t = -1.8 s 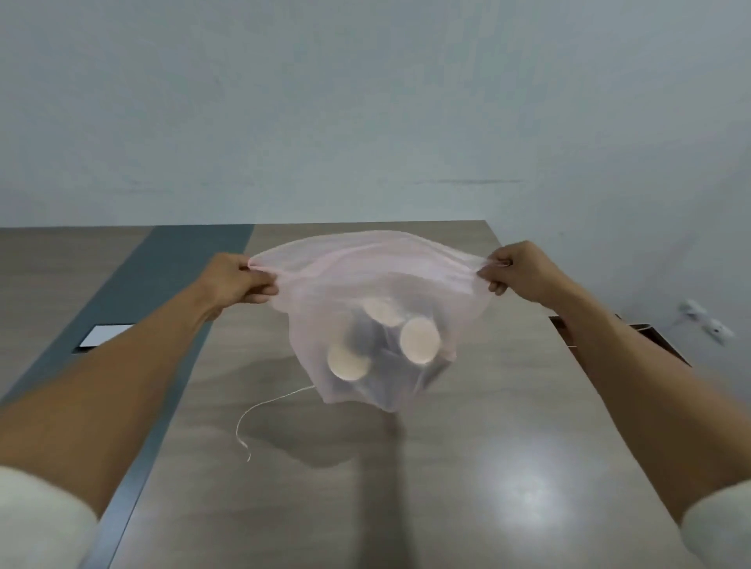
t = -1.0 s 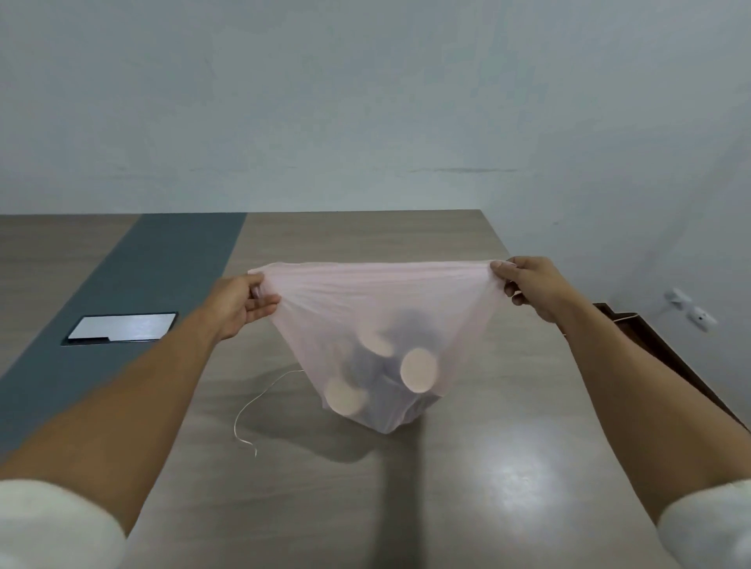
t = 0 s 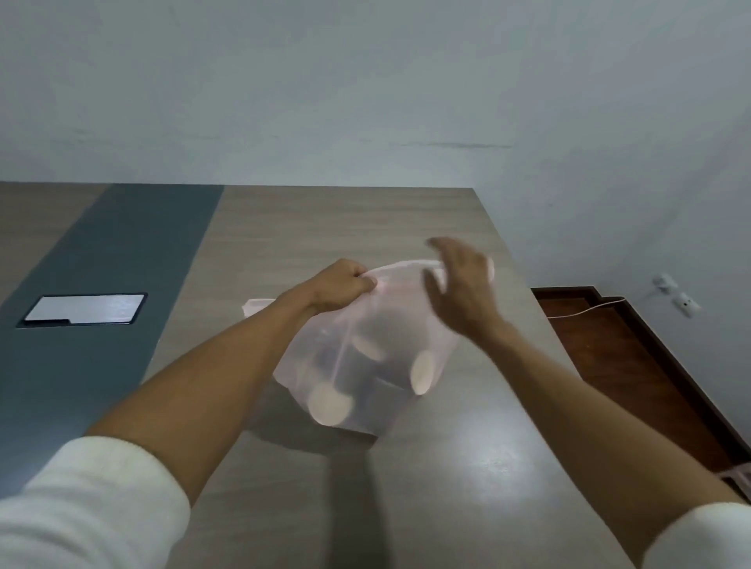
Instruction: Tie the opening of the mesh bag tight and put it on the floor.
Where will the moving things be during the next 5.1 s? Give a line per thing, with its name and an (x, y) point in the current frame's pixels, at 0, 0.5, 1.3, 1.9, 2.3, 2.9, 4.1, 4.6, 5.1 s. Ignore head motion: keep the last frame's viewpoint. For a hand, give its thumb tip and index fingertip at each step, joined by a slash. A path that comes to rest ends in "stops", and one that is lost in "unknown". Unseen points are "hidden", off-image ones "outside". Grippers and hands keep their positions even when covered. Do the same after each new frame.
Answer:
pink translucent bag of cups: (368, 352) (359, 367) (368, 384) (374, 383) (369, 391) (363, 393) (394, 381) (398, 380) (401, 384)
left hand: (375, 283)/(364, 297) (353, 291)/(348, 307) (364, 329)/(358, 325) (360, 342)/(361, 354) (353, 330)/(349, 313) (361, 332)/(341, 317) (407, 304)/(393, 318) (402, 308)/(397, 298) (408, 325)/(399, 300)
right hand: (429, 273)/(434, 247) (388, 301)/(391, 310) (389, 321)/(392, 333) (440, 311)/(427, 306) (381, 337)/(400, 313) (369, 347)/(384, 330) (416, 308)/(420, 310) (420, 313)/(426, 305) (402, 323)/(418, 315)

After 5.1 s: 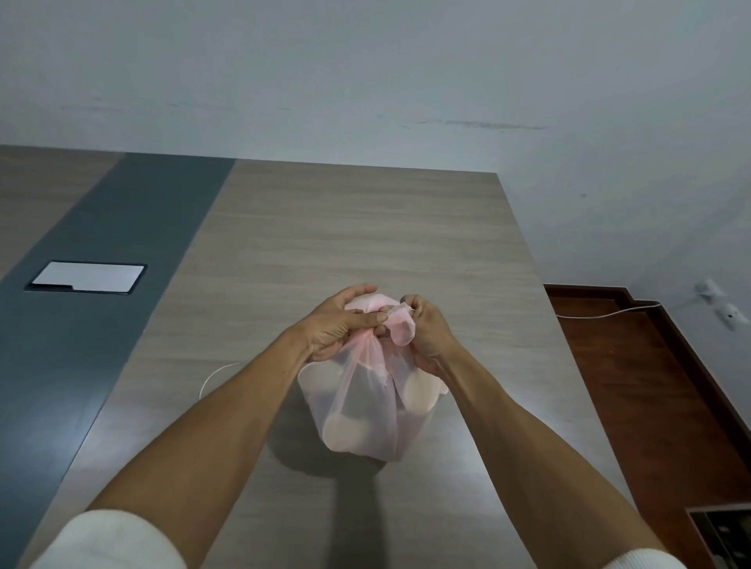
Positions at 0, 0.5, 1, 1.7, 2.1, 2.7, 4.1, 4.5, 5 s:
pink translucent bag of cups: (373, 385) (374, 392) (375, 380) (368, 358) (377, 361) (375, 362) (372, 363) (372, 364) (375, 380)
left hand: (384, 322)/(381, 293) (373, 310)/(364, 313) (382, 306)/(371, 312) (347, 302)/(333, 314) (376, 286)/(370, 299) (369, 307)/(374, 305) (369, 311)/(365, 312) (366, 321)/(355, 318) (364, 322)/(358, 328)
right hand: (381, 319)/(400, 311) (381, 307)/(382, 312) (403, 284)/(404, 290) (401, 333)/(407, 346) (398, 292)/(398, 311) (401, 305)/(397, 294) (374, 327)/(375, 316) (380, 308)/(380, 313) (392, 318)/(384, 310)

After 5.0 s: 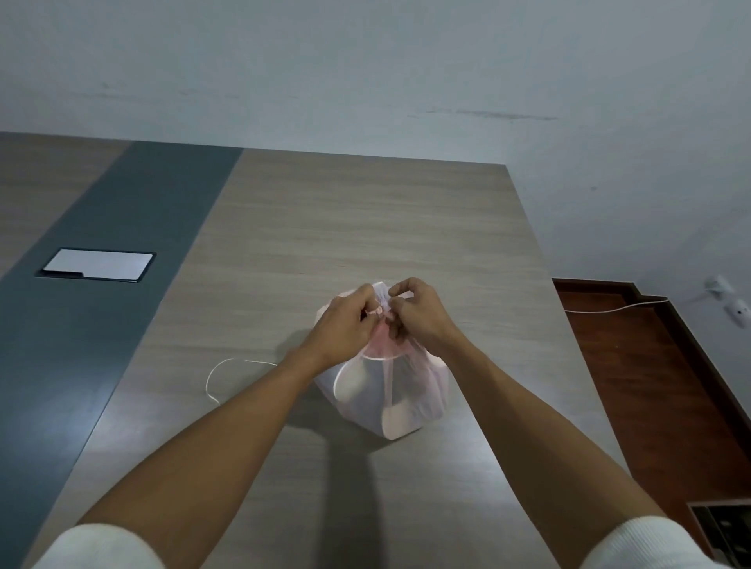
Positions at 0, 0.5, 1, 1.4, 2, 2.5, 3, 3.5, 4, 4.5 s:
pink translucent bag of cups: (383, 368) (380, 363) (371, 355) (376, 354) (617, 395) outside outside outside outside outside
left hand: (373, 312)/(366, 317) (379, 306)/(369, 305) (334, 313)/(304, 296) (342, 322)/(339, 321) (580, 340)/(563, 331) outside outside outside outside outside
right hand: (400, 308)/(393, 300) (385, 313)/(393, 327) (407, 329)/(431, 311) (422, 349)/(428, 348) (687, 442)/(685, 421) outside outside outside outside outside

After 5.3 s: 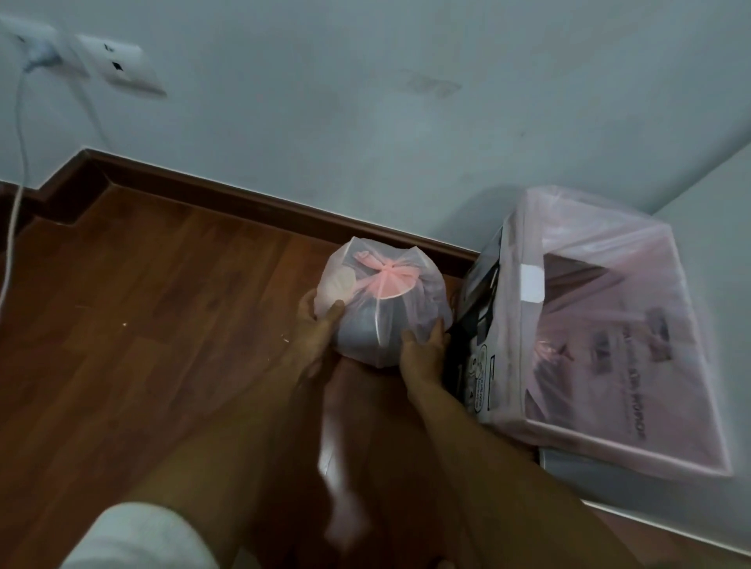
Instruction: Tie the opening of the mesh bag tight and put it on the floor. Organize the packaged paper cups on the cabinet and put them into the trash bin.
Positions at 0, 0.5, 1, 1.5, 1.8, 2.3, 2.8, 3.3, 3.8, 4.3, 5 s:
pink translucent bag of cups: (383, 303) (394, 288) (394, 288) (394, 288) (394, 288) (394, 288) (394, 288) hidden hidden hidden hidden
left hand: (350, 305)/(324, 295) (339, 227)/(308, 224) unknown
right hand: (402, 327)/(439, 312) (448, 274)/(440, 262) unknown

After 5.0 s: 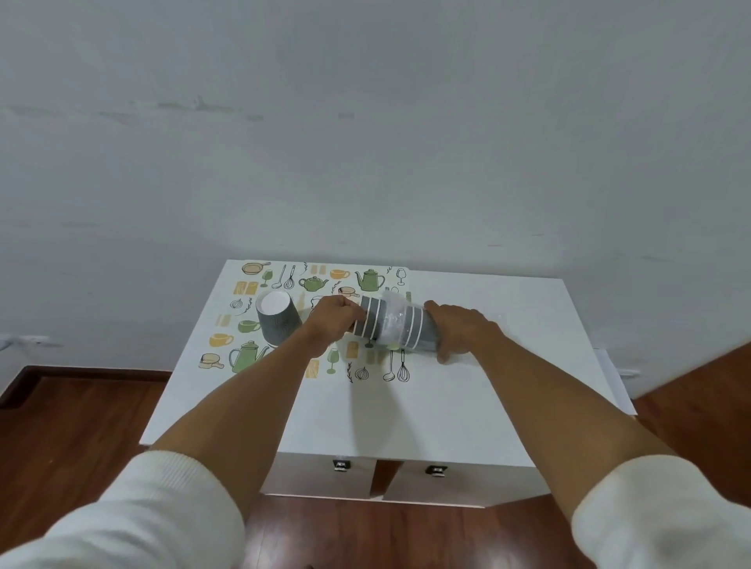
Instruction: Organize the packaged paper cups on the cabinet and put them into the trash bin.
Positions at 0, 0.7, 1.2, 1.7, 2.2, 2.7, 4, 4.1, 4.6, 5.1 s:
short stack of gray paper cups: (380, 320) (381, 323) (380, 328) (363, 287) (266, 245) (267, 278) (262, 284) stops
short stack of gray paper cups: (425, 331) (427, 329) (411, 335) (413, 315) (356, 296) (340, 301) (326, 320) (327, 321) (331, 335) (308, 245)
clear plastic cup sleeve: (413, 326) (418, 326) (409, 334) (417, 317) (360, 297) (343, 302) (339, 321) (347, 322) (359, 326) (372, 292)
left hand: (363, 318)/(356, 317) (376, 331)/(367, 288) (383, 347)/(385, 308) (356, 317)/(348, 290) (283, 266)/(250, 239) (277, 295)/(251, 269) (304, 335)/(315, 324) (306, 338)/(309, 320) (327, 367)/(304, 316) (313, 279)/(285, 268)
right hand: (444, 361)/(435, 319) (450, 371)/(437, 298) (400, 363)/(401, 313) (412, 340)/(426, 301) (365, 329)/(368, 287) (345, 334)/(350, 291) (345, 351)/(335, 293) (363, 341)/(347, 298) (376, 331)/(370, 319) (388, 297)/(387, 288)

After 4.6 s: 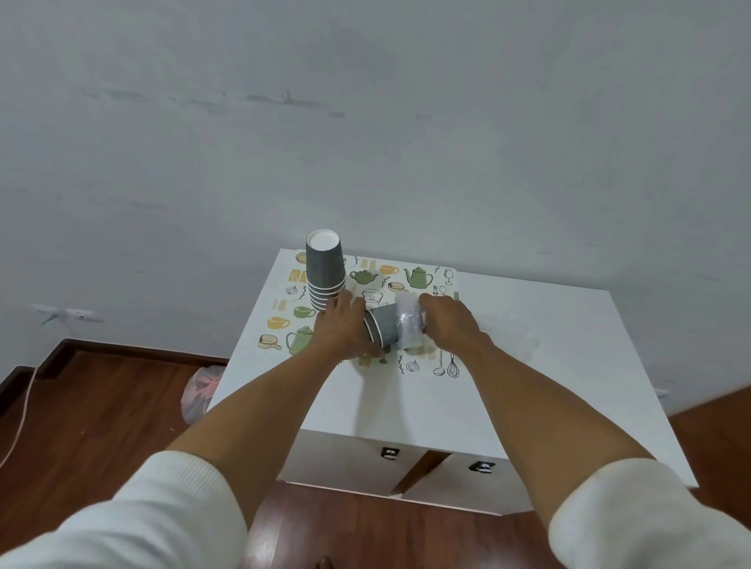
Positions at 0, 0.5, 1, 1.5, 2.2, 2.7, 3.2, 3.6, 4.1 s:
short stack of gray paper cups: (385, 326) (382, 237) (321, 204) (323, 235) stops
clear plastic cup sleeve: (411, 320) (428, 289) (410, 279) (402, 282) (429, 281) (425, 291) (395, 321) (320, 335) (135, 358)
left hand: (385, 355)/(362, 306) (391, 269)/(360, 256) (348, 238)/(308, 211) (339, 262)/(296, 236) (414, 271)/(414, 270) (411, 287)/(406, 284) (358, 318)/(364, 307) (286, 314)/(293, 323) (96, 380)/(118, 365)
right hand: (432, 325)/(426, 314) (447, 293)/(445, 285) (433, 285)/(432, 275) (422, 292)/(423, 279) (435, 257)/(438, 253) (432, 277)/(438, 268) (413, 310)/(408, 297) (338, 318)/(324, 312) (130, 361)/(162, 343)

